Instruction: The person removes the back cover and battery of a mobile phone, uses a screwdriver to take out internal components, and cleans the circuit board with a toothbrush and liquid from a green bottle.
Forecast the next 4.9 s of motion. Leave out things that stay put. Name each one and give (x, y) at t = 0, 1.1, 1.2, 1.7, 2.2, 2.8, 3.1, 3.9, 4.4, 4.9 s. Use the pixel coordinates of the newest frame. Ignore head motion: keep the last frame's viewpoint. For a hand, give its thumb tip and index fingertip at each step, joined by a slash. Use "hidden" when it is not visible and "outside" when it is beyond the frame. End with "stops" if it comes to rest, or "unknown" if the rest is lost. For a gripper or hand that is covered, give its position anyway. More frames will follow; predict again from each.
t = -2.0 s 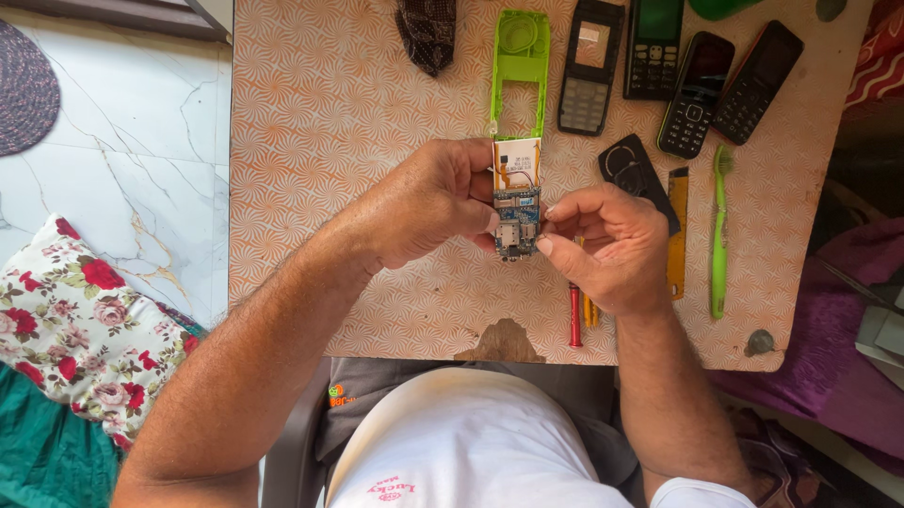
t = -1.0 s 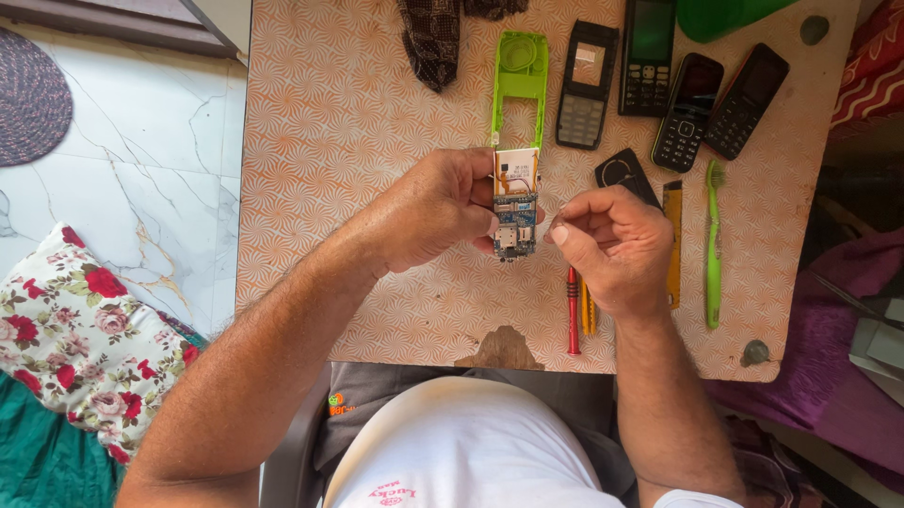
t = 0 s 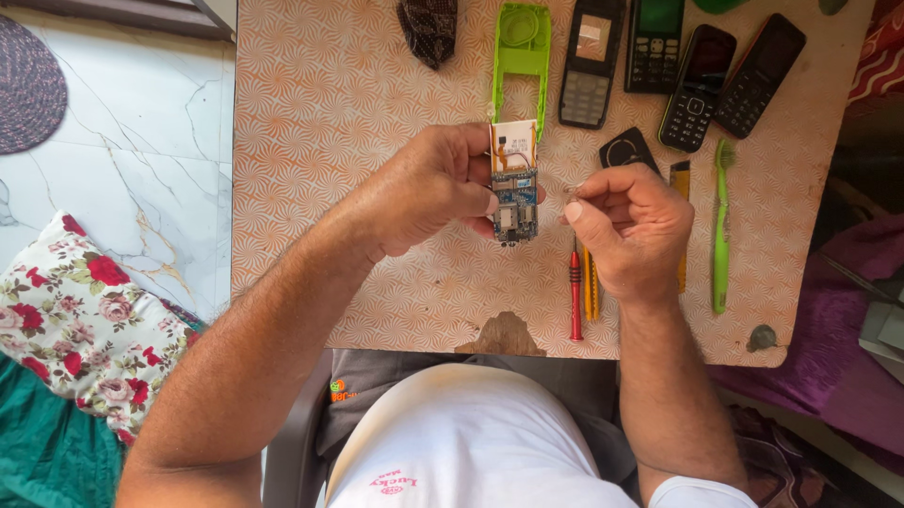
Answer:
left hand: (490, 205)/(530, 156) (489, 203)/(530, 156) (490, 203)/(529, 155) (503, 207)/(537, 159) (515, 208)/(534, 159) (513, 210)/(534, 164) (500, 202)/(528, 161) stops
right hand: (573, 206)/(584, 194) (571, 214)/(578, 198) (554, 232)/(565, 201) (553, 233)/(561, 200) (573, 228)/(566, 199) (569, 230)/(564, 200) (559, 235)/(563, 202) (555, 247)/(561, 207) (559, 246)/(562, 208) (558, 247)/(557, 218)

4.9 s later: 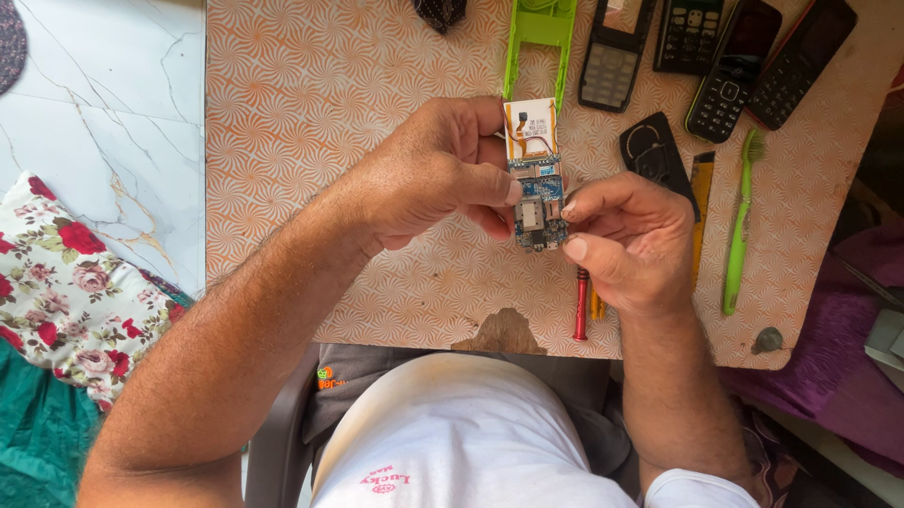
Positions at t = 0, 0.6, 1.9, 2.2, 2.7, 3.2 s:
phone circuit board with white screen: (535, 175) (536, 180) (544, 182) (540, 185) (517, 209) (504, 217)
left hand: (513, 192)/(545, 148) (516, 168)/(531, 169) (521, 168)/(524, 187) (519, 167)/(531, 178) (507, 203)/(513, 176) (492, 225)/(486, 180)
right hand: (575, 242)/(577, 210) (557, 237)/(568, 209) (566, 228)/(580, 201) (559, 233)/(574, 209) (557, 258)/(561, 234) (582, 215)/(597, 202)

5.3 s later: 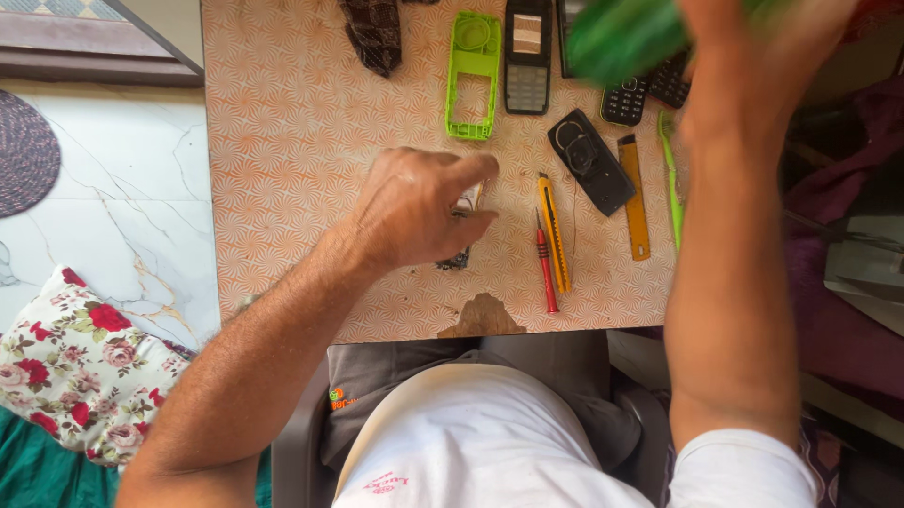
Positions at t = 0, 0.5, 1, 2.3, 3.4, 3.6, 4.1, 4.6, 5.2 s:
green plastic bottle: hidden (584, 110) (614, 103) (586, 88) (585, 108) stops
black nozzle bottle cap: hidden (669, 62) (715, 52) (658, 39) (648, 80) stops
green toothbrush: (672, 183) (672, 183) (672, 183) (672, 183) (662, 186) (668, 192) (670, 187) (632, 199) (629, 203)
left hand: (488, 215)/(487, 175) (485, 214)/(473, 192) (456, 146)/(444, 145) (475, 107)/(478, 87) (505, 154)/(541, 49) (502, 153)/(536, 51) (496, 151)/(527, 55) (499, 147)/(528, 56) (502, 153)/(530, 64)

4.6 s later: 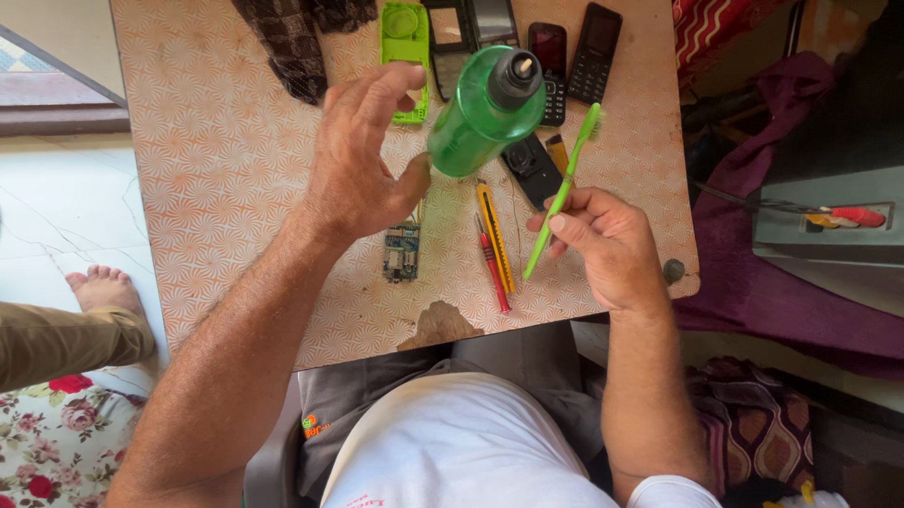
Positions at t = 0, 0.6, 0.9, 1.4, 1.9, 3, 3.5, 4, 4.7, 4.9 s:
green plastic bottle: (484, 111) (484, 111) (484, 111) (484, 111) (484, 111) (463, 123) (467, 123) (469, 127) (480, 113) (484, 112)
black nozzle bottle cap: (516, 78) (516, 78) (516, 78) (516, 78) (516, 78) (482, 94) (484, 102) (472, 105) (592, 148) (587, 147)
green toothbrush: (562, 192) (560, 197) (556, 198) (550, 197) (551, 200) (469, 92) (467, 78) (448, 104) (613, 121) (606, 127)
left hand: (418, 160)/(418, 71) (421, 165)/(421, 78) (424, 161)/(424, 76) (426, 165)/(426, 82) (423, 170)/(424, 85) (488, 193)/(451, 67) (480, 181)/(454, 75) (486, 176)/(456, 69) stops
right hand: (558, 218)/(549, 206) (546, 224)/(551, 212) (542, 228)/(552, 214) (537, 224)/(554, 217) (544, 225)/(559, 218) (445, 130)/(498, 69) (490, 146)/(475, 47) (480, 135)/(441, 57) (583, 162)/(598, 123) (581, 159)/(593, 141)

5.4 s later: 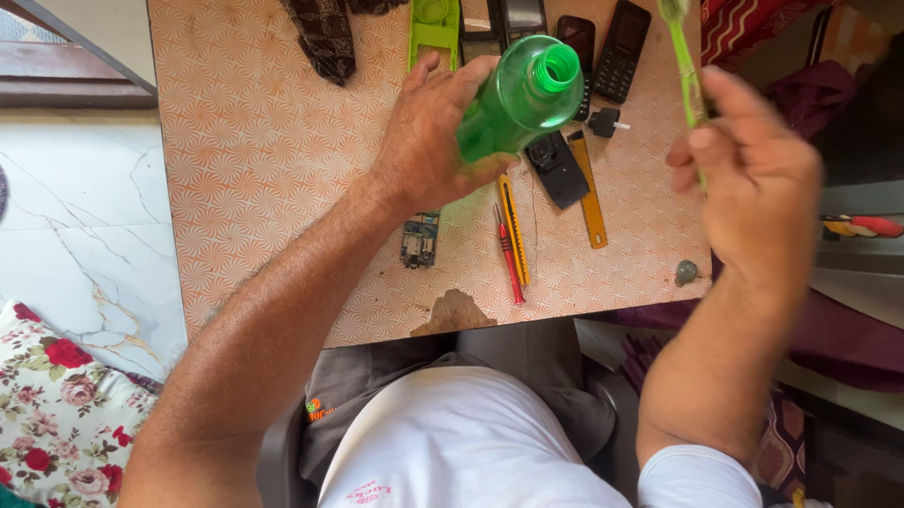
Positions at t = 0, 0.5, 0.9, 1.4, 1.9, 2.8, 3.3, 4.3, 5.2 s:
green plastic bottle: (520, 100) (520, 125) (548, 144) (540, 134) (541, 129) (539, 135) (499, 74) (506, 68) (516, 91)
green toothbrush: (689, 87) (785, 205) (746, 223) (640, 170) (601, 158) (581, 157) (753, 110) (657, 197) (505, 267)
left hand: (508, 166)/(502, 60) (511, 164)/(502, 60) (510, 169)/(535, 87) (491, 150)/(472, 60) (492, 147)/(473, 63) (494, 152)/(472, 76) (468, 111)/(440, 20) (501, 139)/(478, 39) (371, 206)/(373, 179)
right hand: (700, 136)/(708, 97) (821, 253)/(866, 237) (786, 252)/(808, 218) (697, 182)/(735, 165) (650, 169)/(696, 149) (637, 174)/(661, 159) (880, 170)/(883, 163) (732, 249)/(728, 252) (561, 291)/(578, 290)

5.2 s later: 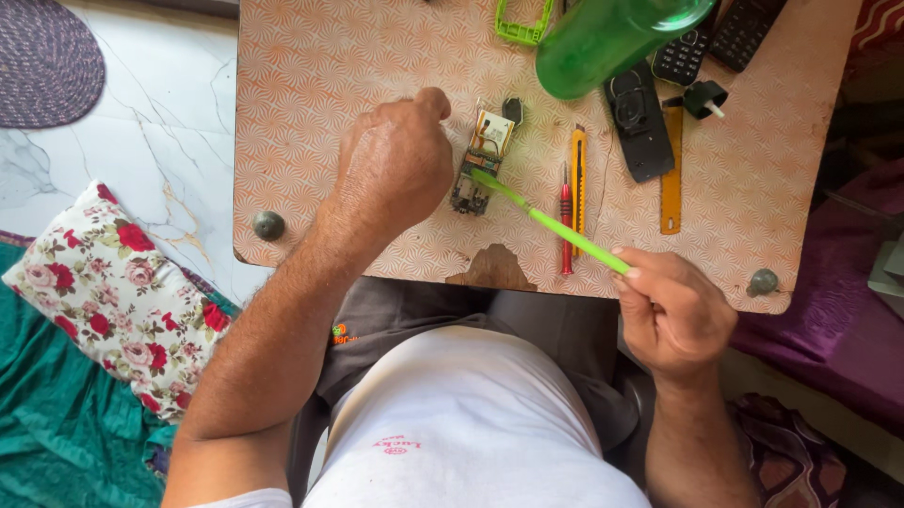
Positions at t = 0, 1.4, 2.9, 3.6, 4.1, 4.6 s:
phone circuit board with white screen: (482, 162) (482, 114) (516, 118) (544, 108) (542, 96) (534, 105)
green toothbrush: (559, 229) (611, 203) (551, 197) (572, 160) (568, 165) (572, 168)
left hand: (429, 135)/(437, 107) (480, 138)/(459, 130) (509, 84)/(538, 119) (511, 63)/(538, 117) (486, 35)/(542, 109) (490, 41)/(546, 114)
right hand: (617, 268)/(638, 270) (661, 289)/(675, 279) (585, 229)/(596, 206) (604, 205)/(619, 176) stops

